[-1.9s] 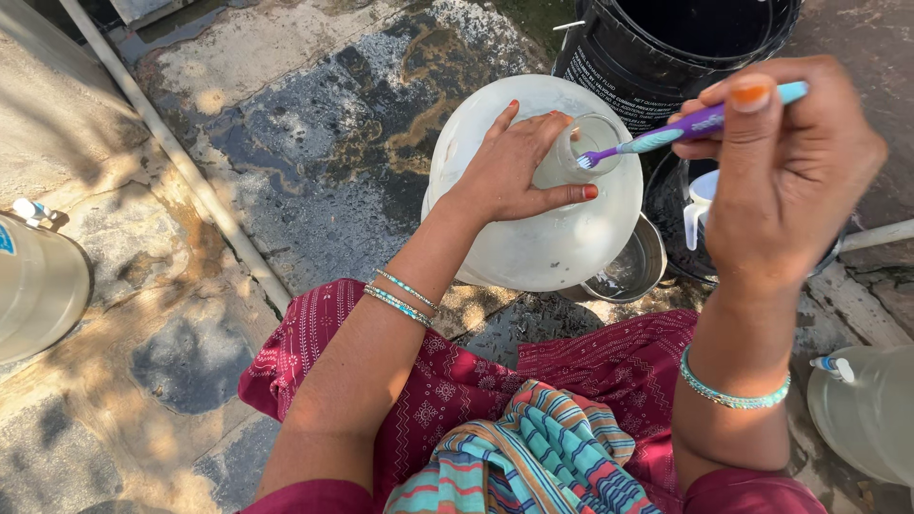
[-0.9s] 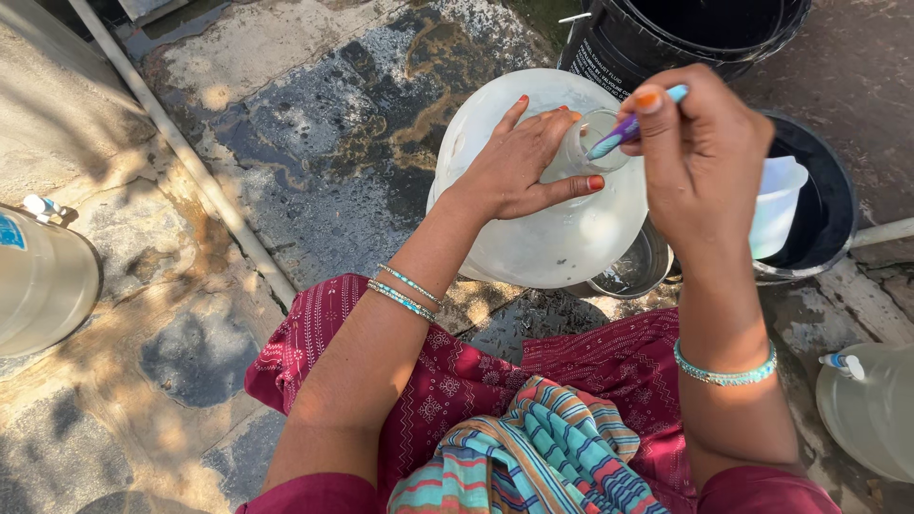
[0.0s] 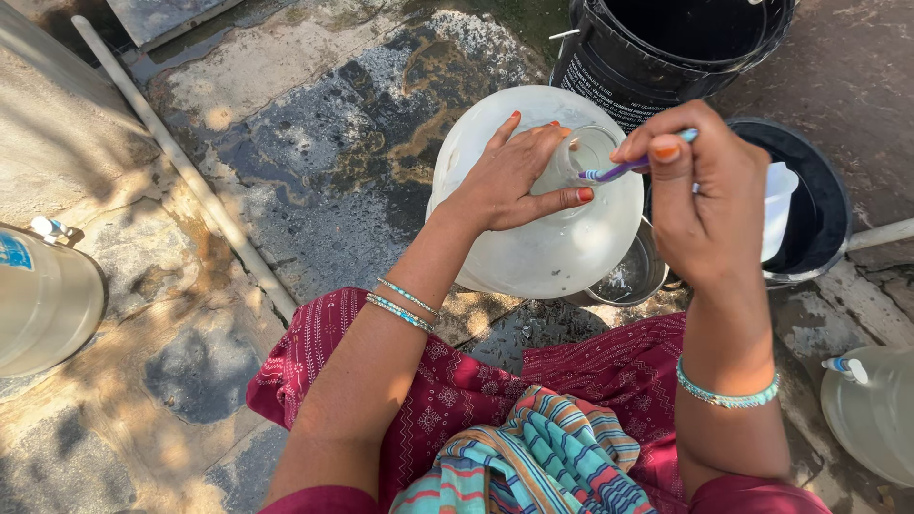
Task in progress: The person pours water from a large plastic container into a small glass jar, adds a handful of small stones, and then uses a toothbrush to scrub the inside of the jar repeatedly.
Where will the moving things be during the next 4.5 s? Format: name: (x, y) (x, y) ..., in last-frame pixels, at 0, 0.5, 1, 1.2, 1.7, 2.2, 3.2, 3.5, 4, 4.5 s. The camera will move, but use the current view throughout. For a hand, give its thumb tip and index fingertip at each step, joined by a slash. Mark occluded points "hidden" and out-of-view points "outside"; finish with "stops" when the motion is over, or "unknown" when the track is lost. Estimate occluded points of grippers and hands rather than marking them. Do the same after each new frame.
purple and teal toothbrush: (637, 160) (632, 154) (639, 159) (659, 161) (636, 157) (631, 142) (591, 170) (594, 165) (693, 176) (716, 194)
left hand: (591, 204)/(571, 134) (591, 208)/(574, 138) (592, 214)/(576, 144) (593, 217)/(578, 141) (594, 216)/(580, 141) (595, 215)/(573, 139) (563, 239)/(581, 154) (559, 245)/(583, 158) (556, 250)/(582, 153) (578, 237)/(585, 155)
right hand: (663, 128)/(646, 152) (659, 105)/(640, 134) (668, 114)/(645, 142) (701, 117)/(668, 144) (684, 107)/(651, 141) (672, 98)/(642, 126) (594, 136)/(595, 148) (621, 119)/(600, 143) (763, 148)/(720, 168) (798, 173)/(741, 182)

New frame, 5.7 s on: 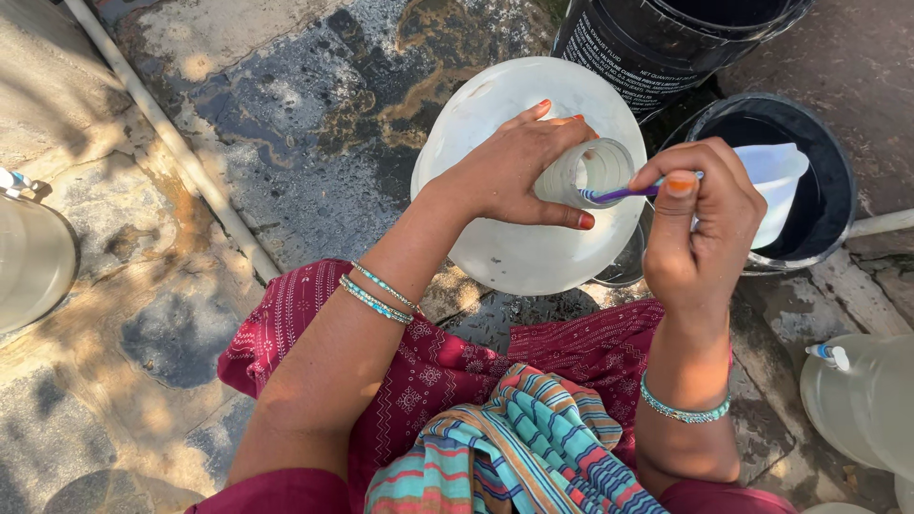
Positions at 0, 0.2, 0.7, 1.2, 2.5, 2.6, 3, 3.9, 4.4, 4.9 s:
purple and teal toothbrush: (640, 191) (715, 217) (711, 223) (746, 236) (601, 191) (628, 195) (594, 197) (617, 150) (600, 147) (599, 169)
large translucent plastic water jug: (530, 177) (531, 177) (534, 182) (541, 181) (510, 184) (513, 180) (512, 181) (510, 162) (513, 169) (523, 180)
left hand: (587, 235)/(593, 146) (585, 235)/(593, 148) (585, 241)/(597, 153) (586, 238)/(600, 149) (541, 234)/(593, 167) (537, 232)/(590, 166) (531, 230)/(587, 169) (556, 212)/(593, 83) (549, 203)/(583, 118) (531, 215)/(582, 144)
right hand: (690, 167)/(659, 187) (763, 197)/(706, 204) (745, 203)/(690, 215) (826, 233)/(738, 235) (643, 147)/(620, 178) (711, 165)/(664, 191) (635, 151)/(614, 185) (673, 107)/(645, 144) (629, 90)/(607, 127) (643, 107)/(620, 146)

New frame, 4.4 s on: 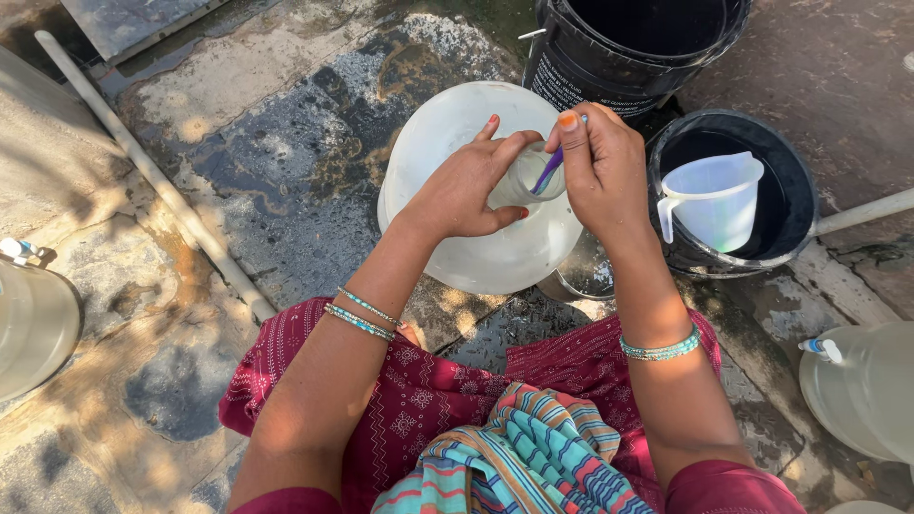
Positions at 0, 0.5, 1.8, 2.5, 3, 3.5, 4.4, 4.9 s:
purple and teal toothbrush: (553, 163) (548, 178) (596, 205) (573, 189) (568, 170) (588, 173) (596, 171) (582, 219)
left hand: (520, 218)/(540, 140) (505, 230)/(542, 163) (491, 224)/(547, 174) (489, 220)/(545, 170) (503, 239)/(546, 123) (489, 233)/(544, 145) (544, 212)/(524, 124) (518, 235)/(543, 163)
right hand: (568, 112)/(558, 146) (573, 123)/(565, 158) (648, 165)/(625, 197) (620, 139)/(604, 178) (610, 120)/(594, 156) (629, 116)/(605, 157) (669, 146)/(630, 169) (676, 213)/(629, 224)

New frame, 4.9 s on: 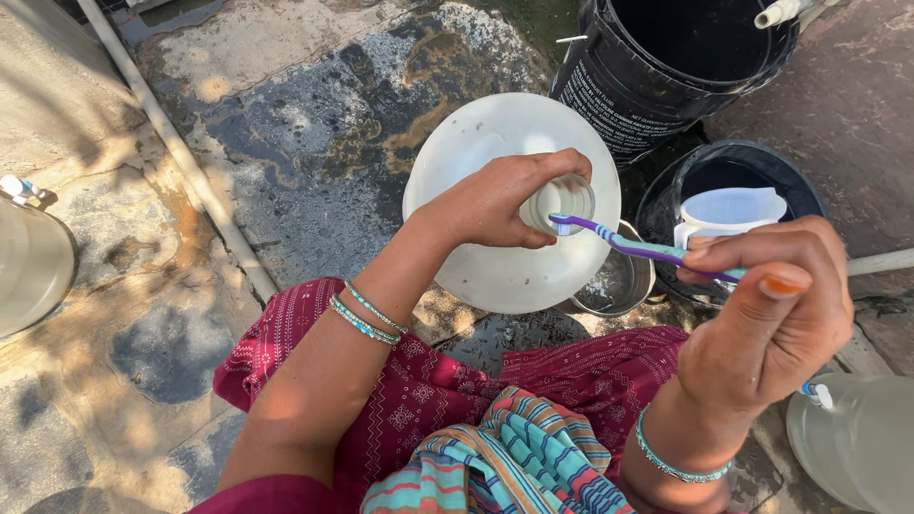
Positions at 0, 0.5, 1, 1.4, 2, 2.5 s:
purple and teal toothbrush: (643, 250) (636, 251) (626, 249) (651, 263) (668, 267) (574, 220)
left hand: (548, 247)/(587, 177) (551, 260)/(593, 196) (552, 260)/(592, 193) (546, 260)/(588, 196) (545, 249)/(584, 185) (545, 250)/(586, 188)
right hand: (761, 264)/(687, 260) (742, 237)/(677, 250) (709, 237)/(663, 253) (741, 267)/(686, 271) (759, 217)/(696, 249) (587, 208)/(591, 195)

